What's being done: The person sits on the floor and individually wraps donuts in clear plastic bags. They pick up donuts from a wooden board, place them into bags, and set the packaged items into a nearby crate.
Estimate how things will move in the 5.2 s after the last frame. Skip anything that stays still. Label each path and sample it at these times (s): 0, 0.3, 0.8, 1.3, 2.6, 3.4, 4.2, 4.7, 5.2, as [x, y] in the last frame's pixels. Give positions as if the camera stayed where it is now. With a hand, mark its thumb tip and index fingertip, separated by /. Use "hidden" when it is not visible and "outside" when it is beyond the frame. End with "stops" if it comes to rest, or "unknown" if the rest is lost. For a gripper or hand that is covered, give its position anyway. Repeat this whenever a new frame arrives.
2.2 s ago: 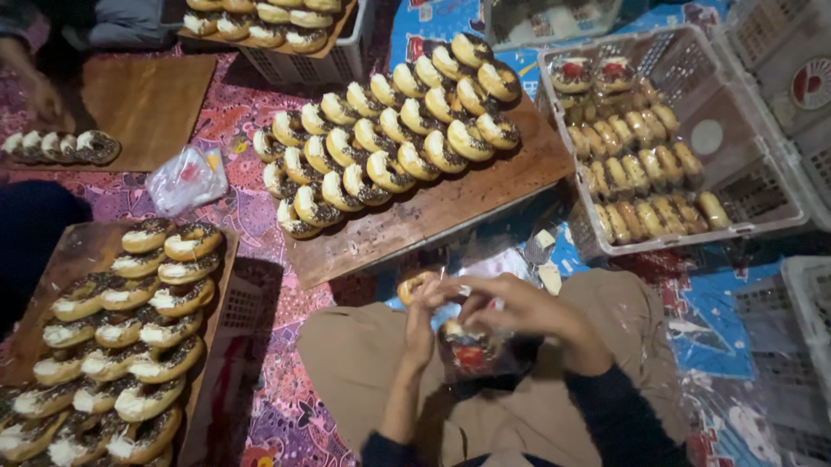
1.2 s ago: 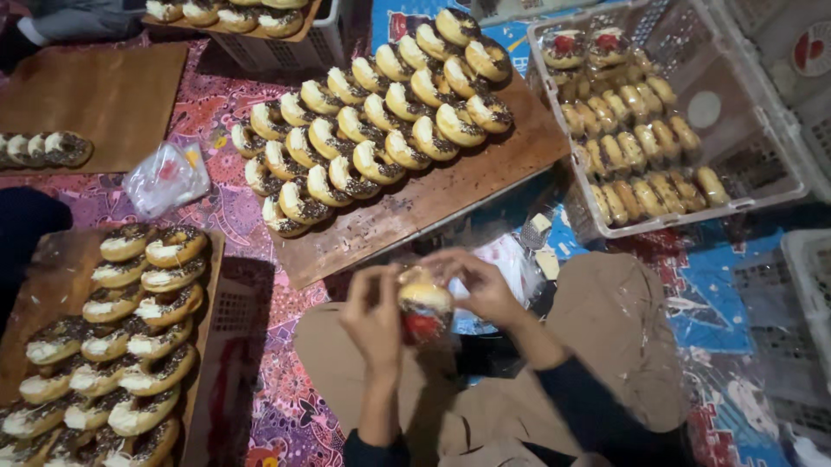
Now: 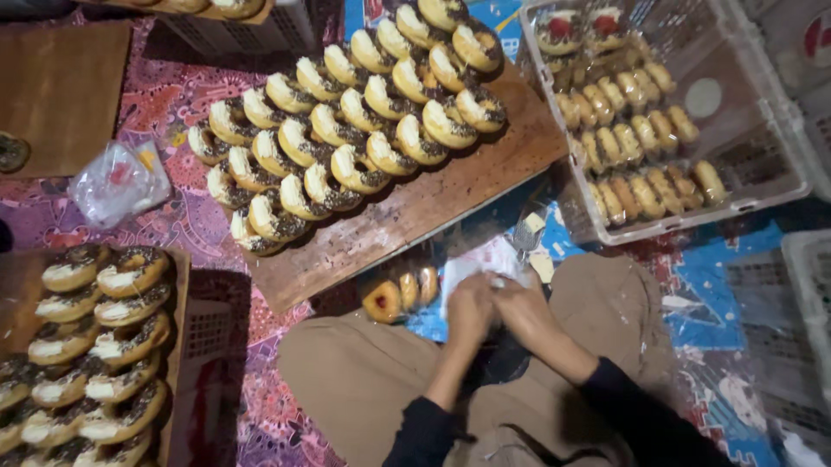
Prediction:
wrapped sprinkle donut: [382, 301] [382, 301] [382, 301] [382, 301] [382, 301] [382, 301] [386, 295] [472, 309] hidden
cream and chocolate sprinkle donut: [482, 109] [482, 109] [515, 117] [484, 240] [483, 359] [365, 384] [472, 315] [495, 310] [688, 61]
clear plastic bag with red logo: [483, 275] [462, 258] [363, 271] [374, 264] [479, 351] [365, 386] [473, 318] [498, 313] [691, 64]
left hand: [497, 292]/[496, 279] [448, 261]/[429, 238] [338, 272]/[355, 259] [347, 266]/[365, 258] [481, 395]/[480, 401] [334, 403]/[336, 407] [391, 305]/[375, 285] [446, 266]/[499, 277] [513, 260]/[510, 245]
right hand: [499, 305]/[486, 291] [460, 302]/[450, 268] [509, 139]/[555, 75] [477, 266]/[534, 186] [499, 378]/[492, 367] [384, 371]/[394, 362] [478, 325]/[482, 298] [493, 319]/[498, 270] [642, 94]/[710, 35]

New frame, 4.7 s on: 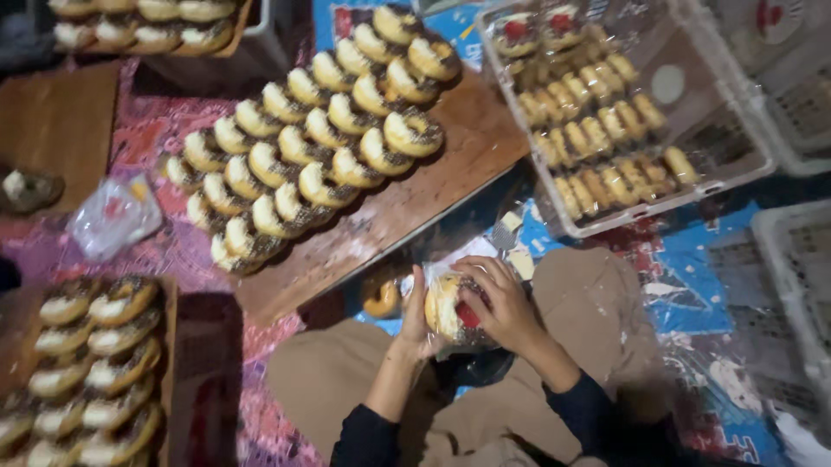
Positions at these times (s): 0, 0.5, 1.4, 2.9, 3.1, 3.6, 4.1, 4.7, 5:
wrapped golden donut: [380, 297] [380, 297] [391, 287] [533, 82] stops
cream and chocolate sprinkle donut: [461, 309] [631, 53] [602, 19] stops
cream and chocolate sprinkle donut: [413, 132] [413, 132] [413, 132] [413, 132] [413, 132] [413, 132] [413, 132] [455, 117] [423, 275]
clear plastic bag with red logo: [465, 311] [637, 53] [604, 16] stops
clear plastic bag with red logo: hidden hidden hidden [456, 289] [454, 297] [469, 281] [332, 300] [323, 308] [344, 284]
left hand: [413, 270]/[466, 276] [481, 258]/[481, 243] [426, 292]/[395, 293] [437, 312]/[415, 293] [459, 316]/[432, 296] [474, 290]/[482, 283] [315, 285]/[313, 281] [286, 323]/[315, 296] [309, 297]/[334, 265]
right hand: [455, 317]/[457, 269] [593, 87]/[650, 26] [681, 85]/[662, 82] [487, 261]/[489, 257] [465, 295]/[464, 281] [475, 301]/[466, 284] [393, 193]/[411, 166] [437, 147]/[487, 78] [422, 297]/[466, 207]

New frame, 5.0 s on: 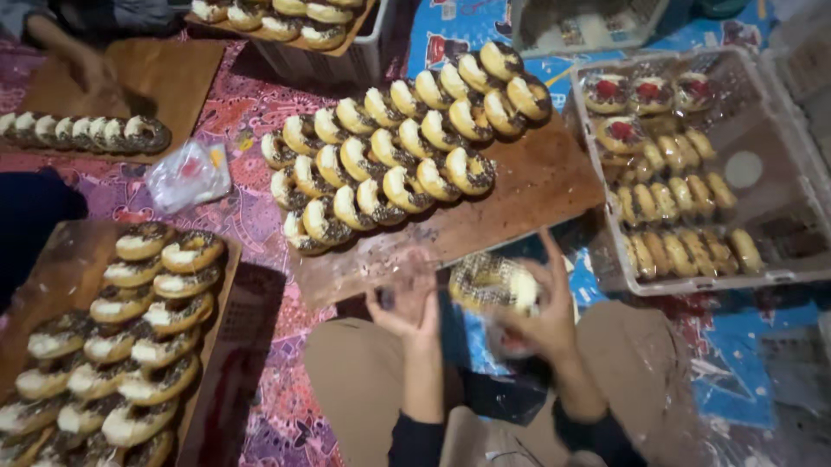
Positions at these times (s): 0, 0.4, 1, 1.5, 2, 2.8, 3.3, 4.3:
cream and chocolate sprinkle donut: [493, 287] [419, 316] [531, 415] [477, 424] [376, 352] [446, 313] [429, 316] [429, 316]
cream and chocolate sprinkle donut: [470, 170] [470, 170] [470, 170] [470, 170] [470, 170] [470, 170] [470, 170] [497, 179]
clear plastic bag with red logo: [405, 283] [412, 312] [527, 404] [469, 405] [379, 348] [446, 314] [426, 312] [426, 312]
clear plastic bag with red logo: hidden hidden hidden hidden [510, 331] [506, 328] [497, 336] [340, 303]
left hand: [367, 289]/[394, 264] [390, 319]/[403, 284] [499, 372]/[493, 359] [453, 413]/[450, 406] [343, 358]/[344, 365] [440, 310]/[435, 300] [502, 321]/[497, 316] [301, 318]/[332, 303]
right hand: [488, 308]/[546, 229] [462, 344]/[469, 278] [539, 367]/[521, 324] [557, 348]/[551, 324] [410, 331]/[417, 334] [503, 310]/[500, 304] [510, 345]/[507, 338] [496, 203]/[539, 151]

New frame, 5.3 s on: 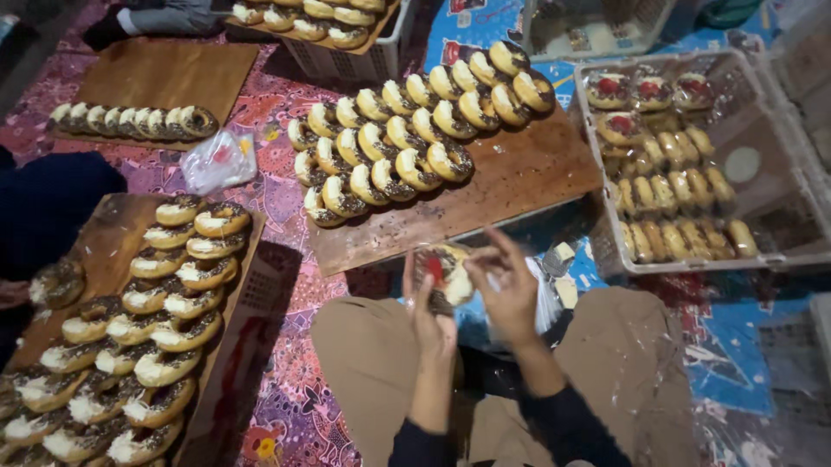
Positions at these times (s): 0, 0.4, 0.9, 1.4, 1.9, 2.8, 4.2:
cream and chocolate sprinkle donut: [443, 276] [528, 340] [499, 319] [394, 298] [428, 294] [434, 283] [434, 283]
cream and chocolate sprinkle donut: [449, 161] [449, 161] [449, 161] [449, 161] [449, 161] [449, 161] [397, 267]
clear plastic bag with red logo: [438, 274] [528, 346] [499, 323] [396, 300] [428, 294] [434, 283] [434, 283]
clear plastic bag with red logo: hidden hidden hidden [513, 309] [510, 314] [453, 257] [389, 264]
left hand: [422, 282]/[413, 261] [494, 314]/[490, 305] [478, 330]/[474, 317] [370, 313]/[368, 322] [406, 296]/[399, 290] [441, 265]/[429, 246] [390, 273]/[399, 248]
right hand: [465, 273]/[488, 223] [535, 298]/[517, 262] [582, 332]/[575, 297] [425, 308]/[428, 312] [513, 313]/[514, 295] [465, 283]/[456, 262] [436, 282]/[450, 230]

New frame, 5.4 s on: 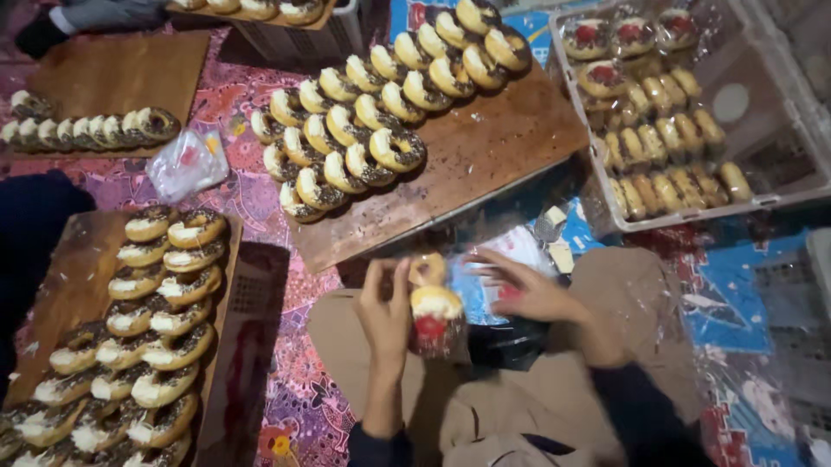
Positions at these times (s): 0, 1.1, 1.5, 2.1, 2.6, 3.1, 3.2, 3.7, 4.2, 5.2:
cream and chocolate sprinkle donut: [435, 319] [422, 270] [423, 274] stops
clear plastic bag with red logo: [434, 324] [422, 269] [423, 274] stops
clear plastic bag with red logo: hidden [504, 292] [504, 289] [506, 294] [521, 297] [501, 291] [500, 290] [506, 291] [497, 287] [522, 246]
left hand: [399, 269]/[399, 273] [458, 279]/[429, 257] [462, 290]/[445, 264] [475, 313]/[468, 296] [504, 282]/[509, 278] [493, 281]/[493, 274] [491, 280]/[490, 273] [483, 278]/[494, 276] [470, 277]/[490, 281] [509, 303]/[499, 281]
right hand: [505, 308]/[490, 263] [503, 275]/[502, 268] [502, 279]/[500, 268] [509, 286]/[505, 283] [535, 297]/[538, 273] [510, 302]/[508, 283] [508, 306]/[508, 291] [520, 314]/[509, 304] [509, 321]/[504, 296] [486, 279]/[492, 229]

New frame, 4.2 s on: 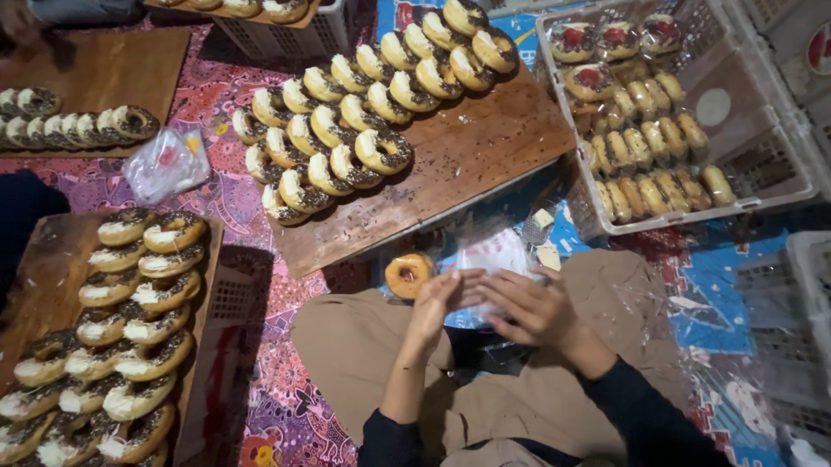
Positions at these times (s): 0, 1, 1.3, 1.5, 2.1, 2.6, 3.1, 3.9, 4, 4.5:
cream and chocolate sprinkle donut: [383, 150] [383, 150] [383, 150] [378, 148] [456, 147] [425, 258] [408, 277] [498, 318] [483, 282] [432, 308]
clear plastic bag with red logo: [480, 283] [503, 241] [345, 280] [350, 285] [357, 270] [405, 257] [408, 275] [500, 327] [484, 287] [435, 309]
left hand: [453, 273]/[474, 276] [491, 299]/[481, 277] [334, 258]/[332, 247] [307, 279]/[324, 258] [315, 264]/[347, 236] [362, 270]/[378, 231] [401, 279]/[411, 229] [469, 312]/[466, 307] [469, 316]/[466, 316] [438, 344]/[438, 332]
right hand: [492, 317]/[486, 292] [469, 275]/[474, 224] [390, 223]/[406, 205] [370, 171]/[411, 125] [442, 166]/[489, 111] [432, 285]/[485, 233] [427, 308]/[470, 234] [514, 288]/[487, 258] [498, 314]/[484, 293] [516, 307]/[509, 295]

